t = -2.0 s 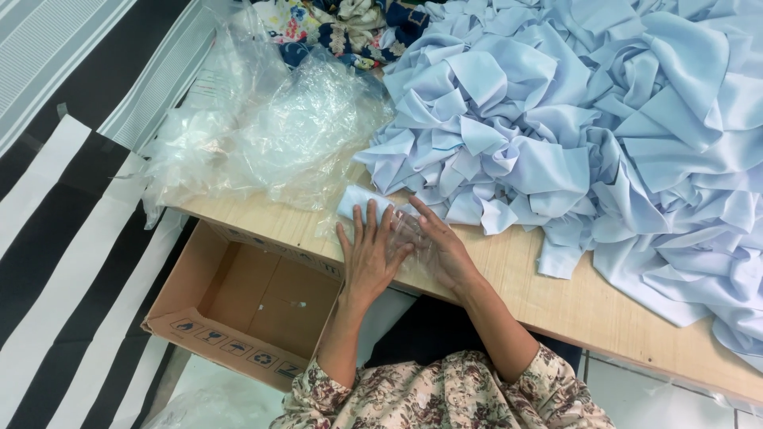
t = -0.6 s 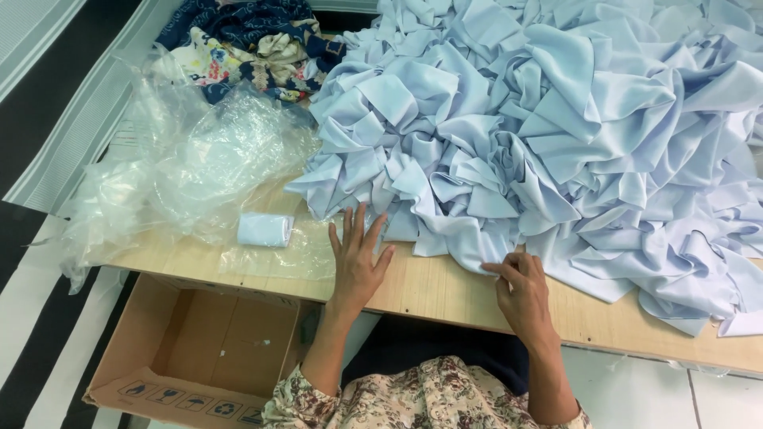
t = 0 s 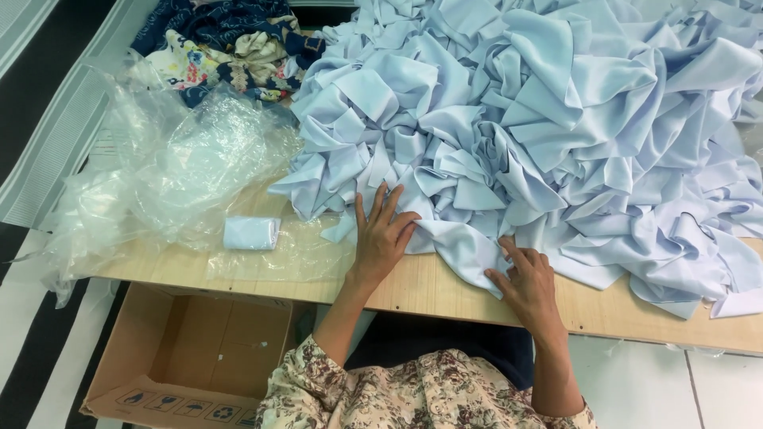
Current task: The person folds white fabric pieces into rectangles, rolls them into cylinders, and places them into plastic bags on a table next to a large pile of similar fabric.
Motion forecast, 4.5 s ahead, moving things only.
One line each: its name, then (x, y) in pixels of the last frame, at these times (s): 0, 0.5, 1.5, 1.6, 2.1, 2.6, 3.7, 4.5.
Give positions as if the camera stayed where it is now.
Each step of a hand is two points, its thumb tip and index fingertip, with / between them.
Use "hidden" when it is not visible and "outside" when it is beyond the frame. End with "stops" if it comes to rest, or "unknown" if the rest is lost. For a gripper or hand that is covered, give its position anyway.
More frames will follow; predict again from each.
rectangular white fabric piece: (465, 250) (446, 262) (450, 282) (449, 282) (459, 283) (473, 280) (475, 292) (486, 293)
left hand: (416, 223)/(419, 218) (412, 285)/(413, 283) (387, 240)/(382, 221) (386, 241)/(382, 229) (381, 241)/(380, 237) (387, 239)/(397, 232) (387, 277)/(397, 270) (432, 271)/(424, 260)
right hand: (489, 272)/(504, 241) (542, 286)/(536, 292) (522, 279)/(532, 269) (523, 281)/(531, 273) (546, 275)/(546, 257) (565, 266)/(558, 256) (565, 297)/(553, 284) (570, 287)/(568, 281)

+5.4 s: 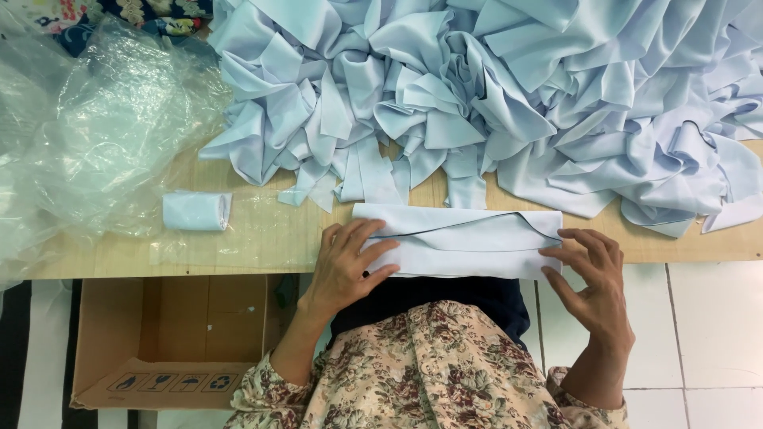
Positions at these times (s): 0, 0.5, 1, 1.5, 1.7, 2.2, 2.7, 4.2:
rectangular white fabric piece: (459, 242) (460, 243) (462, 230) (461, 229) (459, 228) (455, 229) (431, 227) (424, 227)
left hand: (398, 265)/(392, 242) (385, 272)/(386, 263) (385, 242)/(382, 236) (379, 222)/(381, 215) (427, 233)/(431, 224) (507, 238)/(512, 216) (488, 216)/(502, 204) (469, 238)/(484, 198)
right hand: (543, 270)/(543, 255) (553, 275)/(546, 263) (569, 237)/(573, 243) (556, 229)/(568, 221) (555, 227)/(563, 224) (560, 229)/(568, 228) (500, 226)/(506, 219) (479, 240)/(484, 213)

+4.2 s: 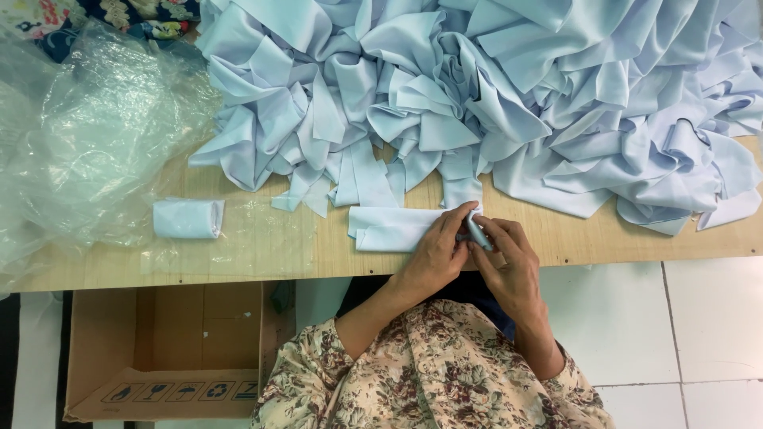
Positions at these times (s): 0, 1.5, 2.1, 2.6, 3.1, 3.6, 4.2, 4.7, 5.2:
left hand: (463, 241)/(477, 200) (446, 236)/(448, 197) (434, 281)/(445, 236) (397, 272)/(398, 242) (413, 272)/(403, 232) (401, 261)/(400, 220) (393, 251)/(397, 213) (401, 247)/(386, 211) (384, 252)/(367, 217)
right hand: (473, 242)/(477, 216) (464, 249)/(467, 214) (452, 272)/(445, 237) (442, 275)/(436, 247) (427, 257)/(423, 249) (424, 283)/(422, 246) (423, 261)/(420, 253) (414, 247)/(411, 232) (414, 258)/(417, 232)

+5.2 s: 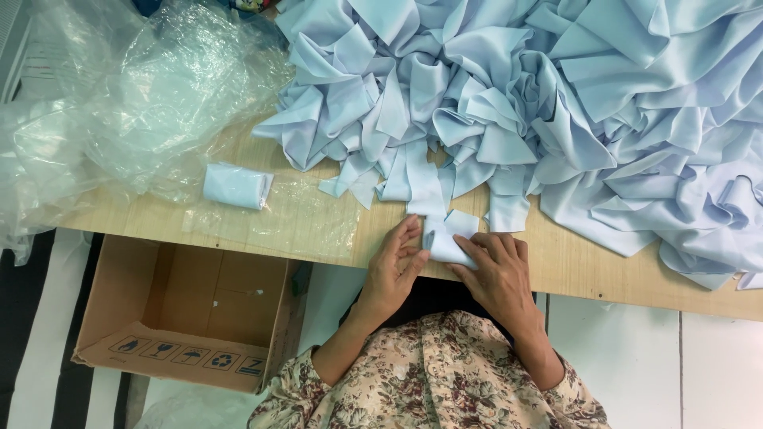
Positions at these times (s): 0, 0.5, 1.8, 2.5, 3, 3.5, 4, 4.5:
small clear plastic bag: (272, 213) (272, 213) (290, 231) (292, 237) (303, 239) (309, 240) (302, 238) (290, 238)
rolled white fabric: (237, 186) (237, 186) (237, 186) (237, 186) (237, 186) (269, 216) (258, 217) (250, 213)
rectangular white fabric piece: (451, 238) (427, 250) (391, 241) (346, 247) (335, 251) (323, 262) (307, 255) (249, 246)
left hand: (425, 252)/(413, 215) (422, 266)/(394, 217) (353, 243)/(349, 240) (354, 255)/(353, 250) (315, 250)/(323, 232) (293, 243)/(294, 212) (307, 243)/(292, 209) (310, 244)/(300, 210)
right hand: (450, 263)/(458, 238) (435, 263)/(441, 247) (400, 237)/(403, 224) (362, 244)/(363, 249) (346, 245)/(333, 232) (348, 251)/(329, 248) (322, 246)/(319, 231) (313, 260)/(292, 233)

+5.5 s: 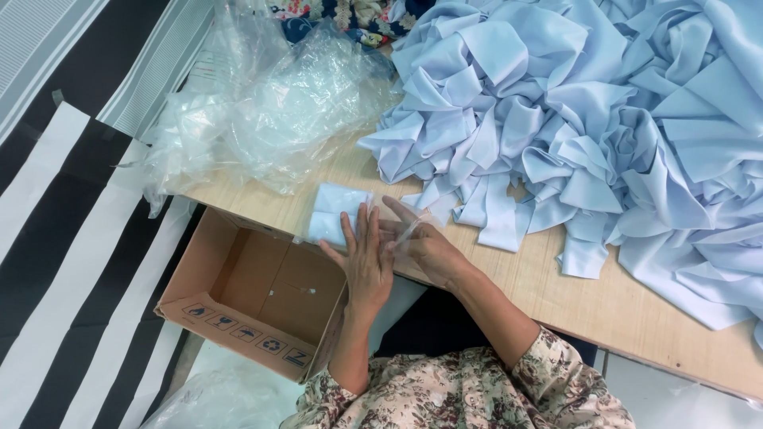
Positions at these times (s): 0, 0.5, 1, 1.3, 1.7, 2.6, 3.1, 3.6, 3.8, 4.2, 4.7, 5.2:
small clear plastic bag: (370, 224) (338, 208) (347, 213) stops
rolled white fabric: (342, 201) (318, 183) (323, 187) stops
rectangular white fabric piece: (330, 229) (301, 209) (311, 212) stops
narrow white fabric strip: hidden (539, 204) (555, 203) (518, 232) (593, 258) hidden hidden hidden hidden hidden hidden hidden
tapered white fabric piece: hidden hidden hidden hidden hidden (581, 207) (557, 251) (648, 289) (660, 296) (675, 308) (663, 299) (633, 307)
left hand: (391, 242)/(377, 208) (372, 218)/(352, 192) (444, 238)/(457, 231) (493, 253)/(509, 240) (504, 264)/(519, 250) (506, 263)/(521, 249) (500, 260)/(515, 238) (499, 260)/(512, 239) (503, 258)/(512, 241) (584, 298)/(610, 297) (602, 262)/(611, 237) (542, 284)/(562, 263)
right hand: (391, 255)/(382, 199) (497, 231)/(492, 199) (546, 230)/(536, 225) (503, 304)/(491, 297) (674, 269)/(675, 251) (558, 239)/(561, 211) (546, 298)/(538, 299) (701, 322)/(694, 300) (731, 325)/(727, 308) outside (700, 326)/(739, 317) (717, 298)/(721, 299)

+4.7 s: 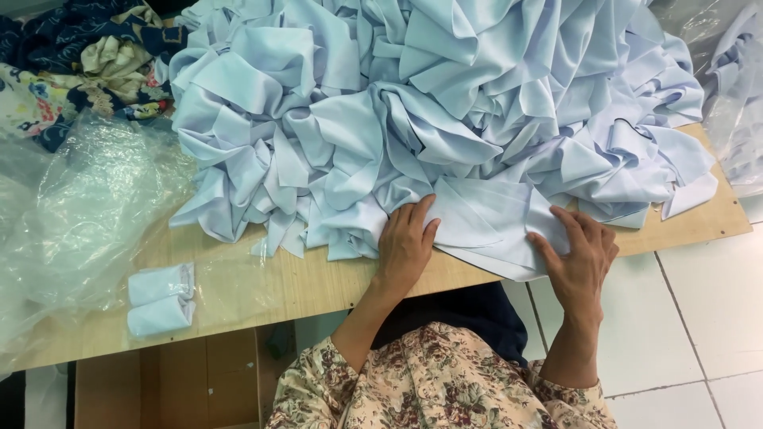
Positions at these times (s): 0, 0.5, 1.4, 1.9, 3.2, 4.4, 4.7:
tapered white fabric piece: (495, 226) (476, 247) (457, 245) (456, 244) (457, 248) (448, 247) (447, 247)
left hand: (437, 221)/(432, 195) (397, 268)/(402, 241) (348, 227)/(360, 214) (319, 226)/(336, 201) (404, 274)/(408, 254) (378, 275)/(368, 256) (379, 271)/(376, 256)
right hand: (531, 233)/(555, 211) (533, 203)/(538, 201) (511, 206)/(506, 200) (452, 247)/(449, 238) (495, 215)/(493, 192) (494, 228)/(493, 219) (495, 220)/(493, 212)

